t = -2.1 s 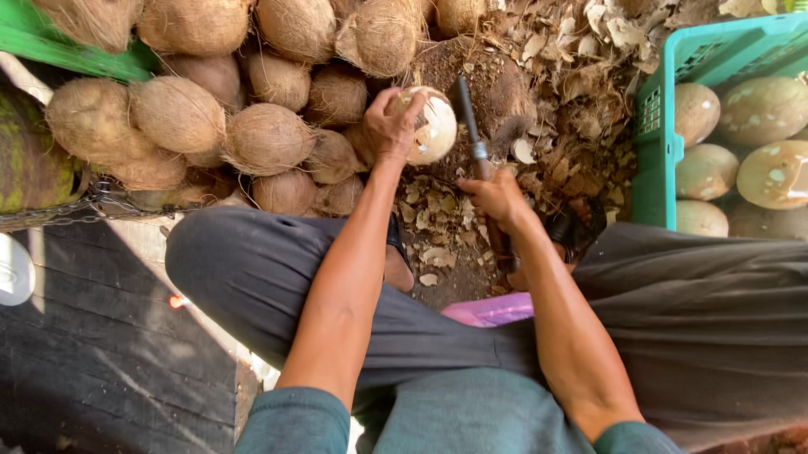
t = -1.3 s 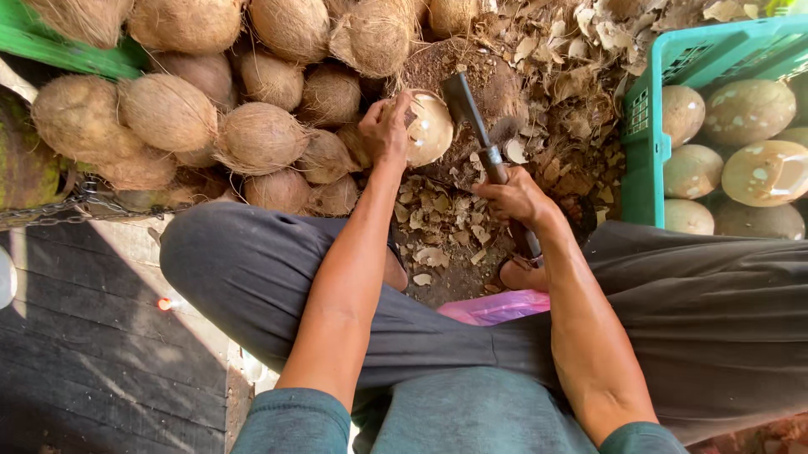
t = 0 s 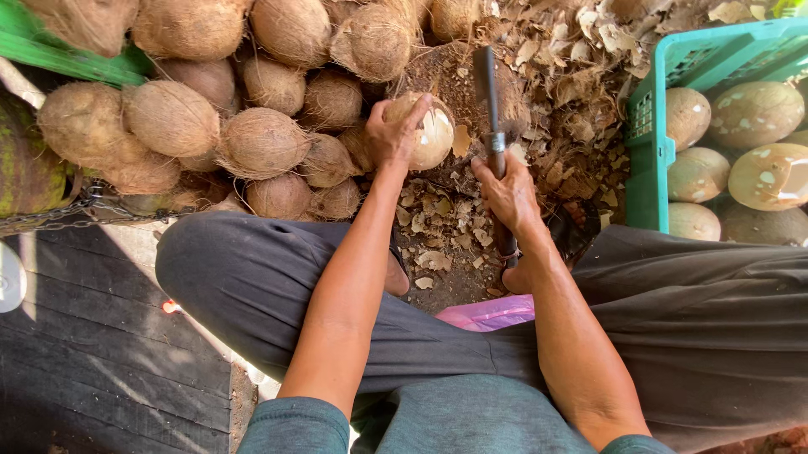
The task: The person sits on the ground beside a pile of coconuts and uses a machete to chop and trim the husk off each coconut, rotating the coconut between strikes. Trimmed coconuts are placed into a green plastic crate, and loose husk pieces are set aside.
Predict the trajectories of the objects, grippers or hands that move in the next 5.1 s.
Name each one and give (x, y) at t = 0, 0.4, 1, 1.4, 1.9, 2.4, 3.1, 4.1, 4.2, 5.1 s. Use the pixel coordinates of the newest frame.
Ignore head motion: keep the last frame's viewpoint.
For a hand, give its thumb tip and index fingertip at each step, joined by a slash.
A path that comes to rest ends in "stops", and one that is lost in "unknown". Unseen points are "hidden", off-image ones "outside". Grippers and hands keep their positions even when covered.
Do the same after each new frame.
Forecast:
pale partly shelled coconut: (420, 131) (436, 124) (440, 128) (436, 126) (441, 125) (437, 129) (433, 127) (436, 133) (438, 130) (420, 136)
machete with dark wooden handle: (496, 146) (519, 129) (487, 152) (482, 148) (506, 135) (514, 146) (514, 134) (486, 157) (508, 137) (467, 151)
left hand: (428, 97)/(400, 104) (411, 80)/(416, 96) (422, 83)/(425, 103) (417, 86)/(420, 106) (427, 86)/(427, 105) (422, 89)/(423, 109) (421, 76)/(417, 92) (424, 90)/(424, 113) (427, 87)/(424, 108) (430, 115)/(399, 110)
right hand: (479, 164)/(488, 172) (491, 152)/(499, 168) (471, 171)/(485, 189) (465, 171)/(480, 190) (479, 159)/(488, 180) (480, 156)/(493, 174) (479, 150)/(489, 171) (467, 187)/(478, 196) (481, 165)/(494, 178) (455, 174)/(468, 174)

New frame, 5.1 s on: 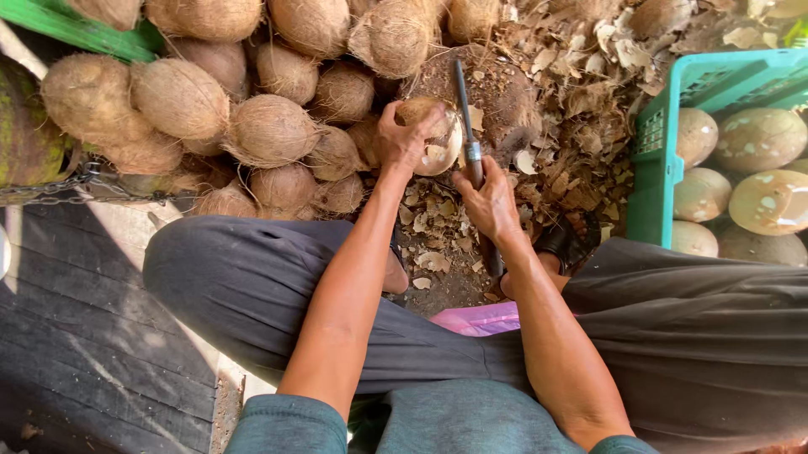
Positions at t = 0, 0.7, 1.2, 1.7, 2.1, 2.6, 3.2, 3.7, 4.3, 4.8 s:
machete with dark wooden handle: (473, 154) (520, 137) (483, 161) (481, 158) (493, 159) (486, 167) (481, 162) (477, 169) (503, 145) (489, 164)
left hand: (439, 115)/(408, 108) (430, 88)/(421, 95) (429, 91)/(422, 102) (426, 82)/(413, 93) (433, 90)/(422, 90) (434, 90)/(424, 92) (418, 97)/(407, 97) (428, 104)/(412, 100) (435, 100)/(413, 97) (438, 87)/(422, 97)
right hand: (460, 176)/(473, 176) (492, 152)/(499, 174) (474, 177)/(477, 194) (466, 178)/(478, 194) (474, 187)/(486, 199) (469, 186)/(475, 199) (464, 184)/(473, 196) (455, 186)/(464, 197) (482, 151)/(495, 173) (472, 178)/(486, 195)

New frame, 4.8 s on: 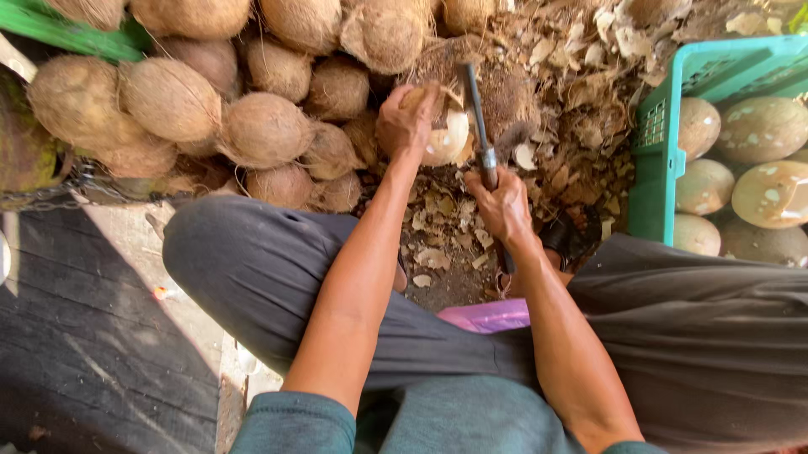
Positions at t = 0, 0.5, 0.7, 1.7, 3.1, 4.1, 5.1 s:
machete with dark wooden handle: (487, 159) (491, 156) (494, 157) (499, 162) (501, 144) (487, 151) (477, 156)
left hand: (434, 81)/(419, 91) (433, 82)/(411, 82) (433, 89)/(421, 100) (441, 104)/(423, 90) (431, 75)/(416, 74) (423, 83)/(415, 85) (417, 91)/(402, 84)
right hand: (471, 173)/(485, 190) (475, 175)/(483, 181) (482, 180)/(491, 192) (477, 191)/(495, 194) (481, 164)/(486, 179) (475, 167)/(476, 176) (463, 177)/(470, 189)

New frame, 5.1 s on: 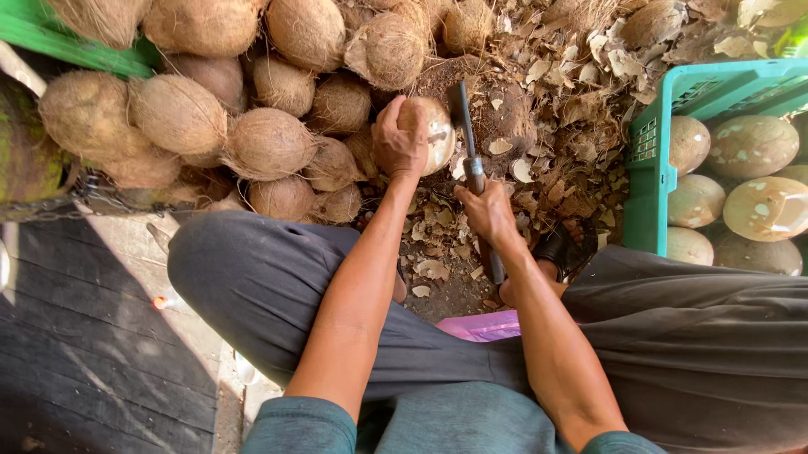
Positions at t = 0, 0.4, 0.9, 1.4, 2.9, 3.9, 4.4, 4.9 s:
machete with dark wooden handle: (475, 169) (507, 151) (514, 147) (474, 173) (479, 176) (486, 163) (483, 163) (505, 154)
left hand: (417, 106)/(401, 99) (415, 113)/(402, 100) (442, 115)/(394, 87) (415, 101)/(394, 120) (425, 111)/(395, 106) (425, 116)/(398, 100) (446, 129)/(377, 99) (428, 111)/(393, 100)
right hand: (461, 189)/(468, 201) (473, 163)/(480, 191) (487, 167)/(492, 179) (465, 184)/(470, 196) (460, 196)/(475, 205) (464, 176)/(473, 195) (462, 180)/(472, 194) (484, 170)/(495, 188)

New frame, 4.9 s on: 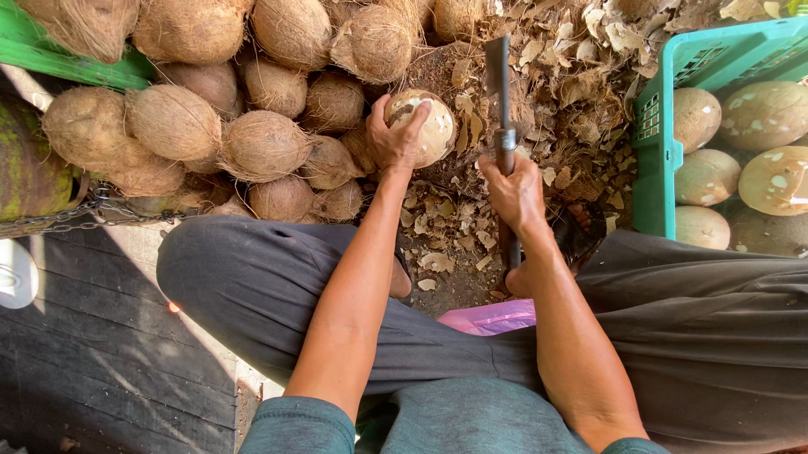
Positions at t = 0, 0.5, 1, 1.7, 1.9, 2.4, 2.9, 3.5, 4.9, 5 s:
machete with dark wooden handle: (505, 141) (491, 146) (498, 144) (481, 154) (504, 133) (504, 134) (497, 142) (500, 142) (484, 150) (484, 151)
left hand: (424, 103)/(390, 94) (419, 99)/(401, 92) (421, 101)/(403, 94) (422, 102)/(398, 92) (419, 103)/(400, 94) (421, 105)/(396, 95) (423, 104)/(394, 94) (427, 104)/(399, 93) (428, 99)/(387, 109) (426, 101)/(390, 112)
right hand: (485, 159)/(497, 177) (472, 157)/(483, 180) (475, 156)/(485, 176) (467, 182)/(478, 195) (476, 153)/(484, 174) (478, 157)/(484, 172) (475, 163)/(483, 174) (469, 161)/(477, 175) (469, 168)/(482, 189) (464, 162)/(478, 184)

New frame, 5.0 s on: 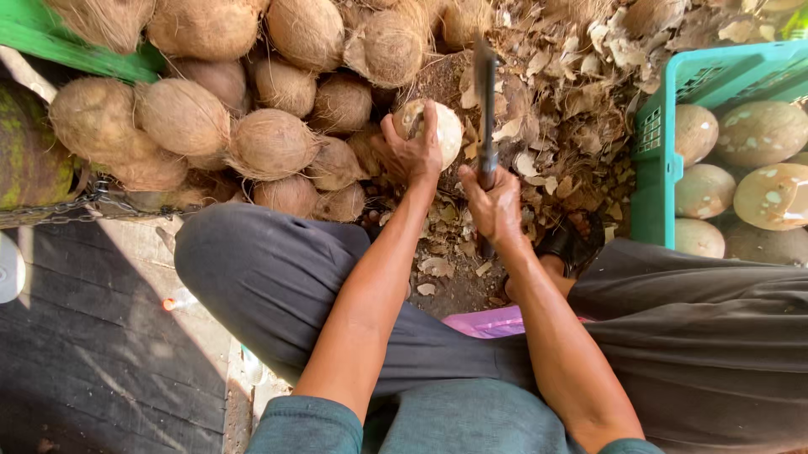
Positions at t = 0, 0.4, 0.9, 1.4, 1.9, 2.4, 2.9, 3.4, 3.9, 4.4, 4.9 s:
pale partly shelled coconut: (428, 135) (426, 136) (425, 135) (422, 136) (421, 134) (419, 133) (420, 133) (417, 132) (381, 123) (416, 119) (428, 126)
machete with dark wooden handle: (487, 158) (508, 146) (487, 159) (478, 167) (496, 149) (492, 158) (495, 159) (496, 146) (458, 169) (594, 106) (504, 151)
left hand: (432, 107)/(395, 116) (435, 109)/(397, 110) (435, 114)/(392, 109) (434, 120)/(397, 105) (433, 105)/(389, 102) (434, 108)/(401, 96) (431, 107)/(401, 97) (436, 108)/(376, 83) (393, 106)/(343, 117) (437, 113)/(395, 91) (413, 87)/(404, 89)
right hand: (468, 168)/(481, 190) (484, 168)/(493, 185) (474, 181)/(485, 192) (462, 196)/(472, 206) (475, 168)/(482, 179) (463, 170)/(468, 180) (463, 170)/(471, 182) (469, 167)/(479, 178) (442, 191)/(448, 203) (560, 130)/(568, 136) (490, 170)/(500, 176)

